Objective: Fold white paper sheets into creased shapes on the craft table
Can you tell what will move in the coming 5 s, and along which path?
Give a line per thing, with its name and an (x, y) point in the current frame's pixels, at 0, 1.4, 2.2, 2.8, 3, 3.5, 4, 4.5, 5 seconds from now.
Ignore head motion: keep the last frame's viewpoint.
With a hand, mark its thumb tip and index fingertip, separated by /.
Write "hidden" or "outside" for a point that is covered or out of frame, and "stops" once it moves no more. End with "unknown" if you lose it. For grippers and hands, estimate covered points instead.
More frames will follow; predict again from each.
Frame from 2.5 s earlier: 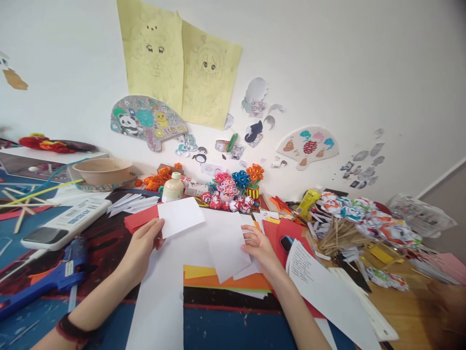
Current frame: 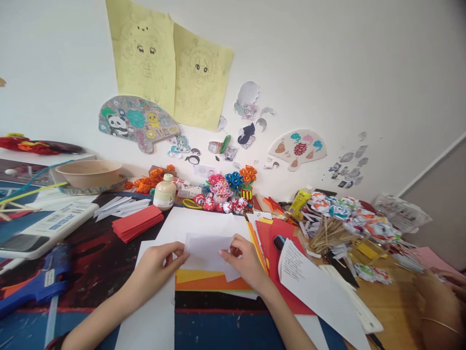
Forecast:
right hand: (221, 251)/(226, 258) (220, 254)/(231, 265) (219, 256)/(230, 266) stops

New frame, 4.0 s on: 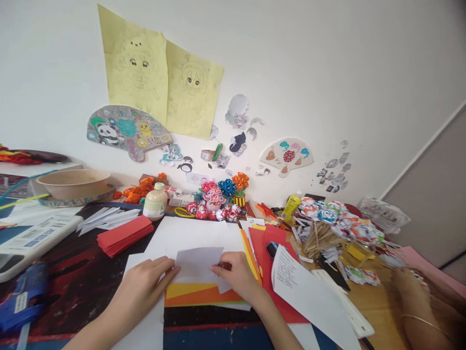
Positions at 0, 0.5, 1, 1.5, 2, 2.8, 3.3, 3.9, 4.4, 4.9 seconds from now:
small white square paper: (198, 264) (197, 263) (197, 263) (195, 260) (194, 260) (193, 259) (197, 254) (195, 260) (164, 249) (160, 241)
white square paper sheets: (224, 285) (224, 285) (224, 285) (224, 285) (224, 285) (224, 285) (224, 285) (224, 285) (223, 258) (218, 279)
left hand: (177, 270)/(170, 279) (176, 268)/(169, 278) (177, 265)/(171, 277) (178, 261)/(162, 277) (176, 260)/(160, 277) (176, 260)/(160, 275) (170, 257)/(175, 254) (181, 264)/(179, 254) (155, 247)/(152, 223) (178, 264)/(183, 249)
right hand: (211, 268)/(221, 277) (210, 270)/(219, 279) (209, 269)/(220, 278) (209, 271)/(222, 279) (208, 271)/(218, 279) (210, 268)/(215, 280) (216, 256)/(224, 270) (214, 263)/(218, 275) (229, 256)/(231, 237) (227, 255)/(226, 238)

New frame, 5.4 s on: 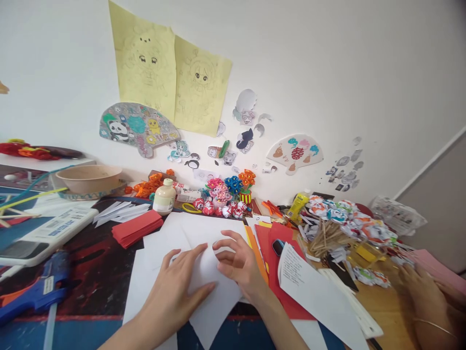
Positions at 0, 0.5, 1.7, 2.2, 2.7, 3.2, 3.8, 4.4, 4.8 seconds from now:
white square paper sheets: (208, 292) (196, 266) (200, 270) (202, 270) (203, 270) (202, 271) (199, 272) (199, 274) (198, 279)
left hand: (210, 282)/(208, 248) (194, 252)/(199, 249) (202, 260)/(200, 248) (202, 258)/(199, 246) (202, 259)/(199, 248) (198, 254)/(198, 247) (193, 251)/(194, 245) (193, 253)/(192, 256) (185, 246)/(183, 256)
right hand: (220, 266)/(223, 234) (213, 263)/(208, 263) (224, 251)/(222, 260) (223, 252)/(223, 262) (223, 253)/(223, 264) (224, 252)/(224, 265) (223, 254)/(223, 266) (223, 254)/(224, 268) (221, 258)/(222, 273)

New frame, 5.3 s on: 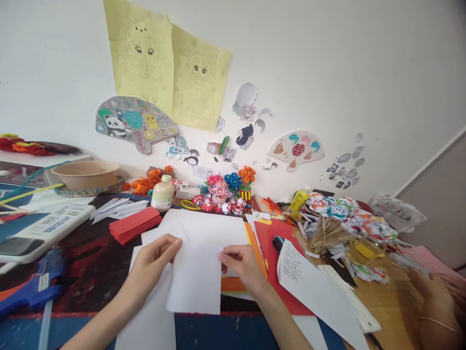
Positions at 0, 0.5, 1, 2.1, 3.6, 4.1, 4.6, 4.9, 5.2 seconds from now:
white square paper sheets: (196, 277) (201, 266) (199, 266) (194, 265) (193, 280) (200, 269) (202, 261) (202, 259) (205, 256)
left hand: (182, 242)/(178, 257) (198, 264)/(197, 265) (198, 261)/(198, 259) (196, 252)/(195, 256) unknown
right hand: (220, 254)/(222, 270) (224, 249)/(225, 264) (223, 252)/(221, 266) (213, 272)/(215, 278) (213, 274)/(218, 283) (218, 265)/(225, 274) (221, 257)/(226, 270) (222, 256)/(226, 268) (225, 253)/(226, 266)

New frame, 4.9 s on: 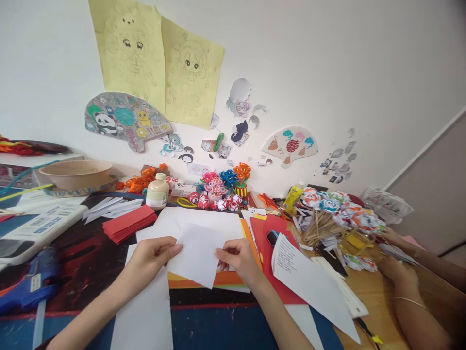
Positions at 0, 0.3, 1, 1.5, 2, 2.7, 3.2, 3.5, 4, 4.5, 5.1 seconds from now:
white square paper sheets: (197, 254) (199, 251) (193, 254) (189, 265) (193, 255) (188, 263) (189, 296) (191, 300) (201, 297) (210, 261) (197, 293)
left hand: (184, 246)/(167, 261) (185, 246)/(172, 264) (182, 241)/(181, 245) (183, 240)/(177, 254) (188, 225)/(184, 233) (184, 230)/(181, 240) (195, 247)/(189, 261) (200, 257)/(197, 272) (197, 259)/(190, 270) (182, 237)/(178, 252) (200, 249)/(188, 264)
right hand: (217, 250)/(221, 262) (219, 247)/(221, 260) (211, 253)/(212, 262) (208, 265)/(208, 272) (211, 256)/(213, 263) (208, 261)/(211, 268) (211, 244)/(206, 249) (206, 255)/(205, 264) (208, 254)/(210, 260) (226, 235)/(226, 241) (208, 256)/(209, 263)

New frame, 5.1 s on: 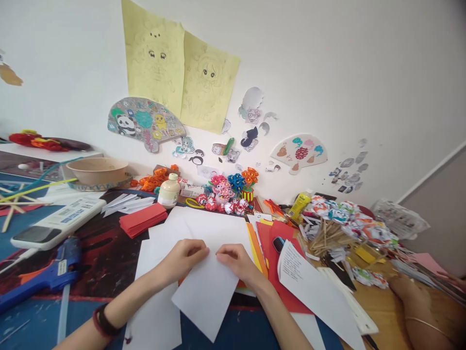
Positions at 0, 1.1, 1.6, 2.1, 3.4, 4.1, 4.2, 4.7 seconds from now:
white square paper sheets: (207, 291) (197, 258) (199, 262) (198, 263) (217, 280) (210, 260) (210, 275) (208, 295)
left hand: (211, 249)/(198, 262) (194, 228)/(186, 243) (195, 231)/(189, 245) (195, 231)/(190, 245) (212, 264)/(221, 244) (210, 251)/(210, 247) (213, 253)/(212, 254) (212, 258)/(202, 274)
right hand: (218, 257)/(217, 264) (226, 246)/(220, 253) (227, 247)/(219, 254) (225, 249)/(219, 241) (227, 241)/(225, 251) (232, 240)/(230, 235) (231, 240)/(224, 240) (218, 254)/(218, 263)

